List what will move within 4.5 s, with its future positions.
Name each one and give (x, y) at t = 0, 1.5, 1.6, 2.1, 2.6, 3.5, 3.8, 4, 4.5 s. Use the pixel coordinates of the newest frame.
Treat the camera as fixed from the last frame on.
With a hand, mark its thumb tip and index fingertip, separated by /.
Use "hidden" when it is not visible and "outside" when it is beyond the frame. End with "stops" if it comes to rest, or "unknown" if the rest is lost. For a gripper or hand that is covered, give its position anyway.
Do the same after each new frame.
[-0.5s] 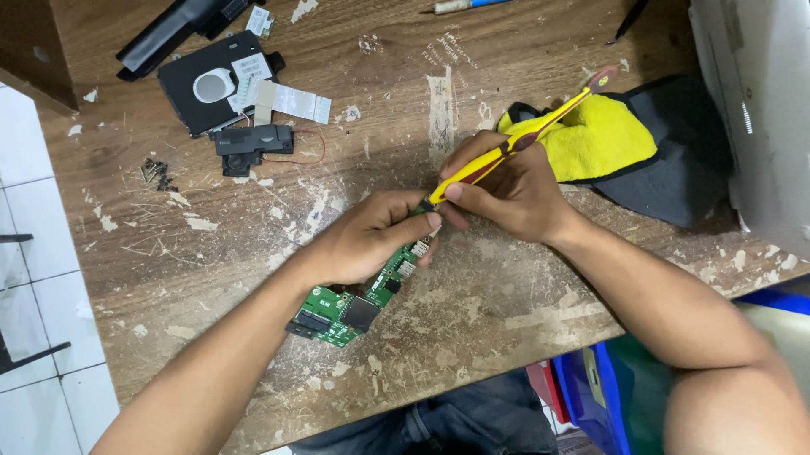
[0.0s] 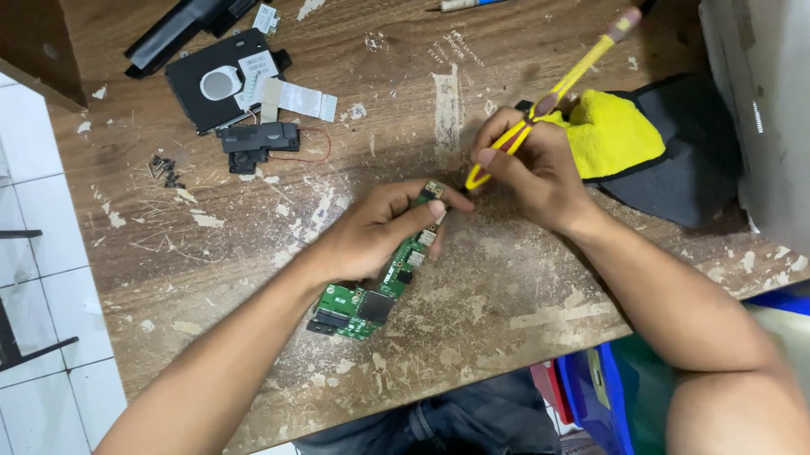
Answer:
green circuit board: (390, 281) (422, 205) (422, 206) (423, 222) (428, 235) (429, 238) (426, 245) stops
yellow and red toothbrush: (551, 101) (465, 127) stops
small black brush: hidden (461, 193) (456, 184) (472, 159) (453, 186) hidden hidden hidden (476, 167)
left hand: (440, 204)/(467, 215) (407, 181)/(411, 134) (402, 180)/(406, 141) (411, 197)/(417, 148) (423, 213)/(420, 156) (418, 226)/(419, 165) (425, 228)/(424, 170) (426, 232)/(429, 178) (425, 226)/(428, 175)
right hand: (474, 154)/(469, 159) (456, 200)/(465, 191) (454, 196)/(466, 185) (475, 165)/(471, 156) (451, 179)/(441, 177) (454, 184)/(453, 181) (448, 185)/(445, 186) (459, 168)/(457, 165) (459, 172)/(455, 166)

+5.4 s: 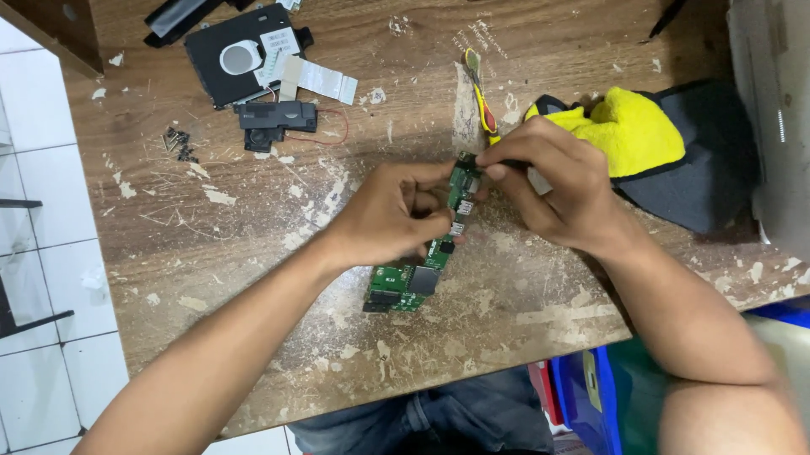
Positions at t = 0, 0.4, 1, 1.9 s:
green circuit board: (440, 245) (440, 245) (442, 242) (440, 186)
small black brush: (496, 164) (495, 163) (490, 156) (471, 178)
left hand: (439, 225)/(453, 173) (443, 228)/(458, 175) (443, 219)/(457, 168) (422, 160)/(415, 110)
right hand: (485, 160)/(479, 160) (488, 160)/(480, 161) (484, 158)/(479, 157) (473, 175)/(474, 176)

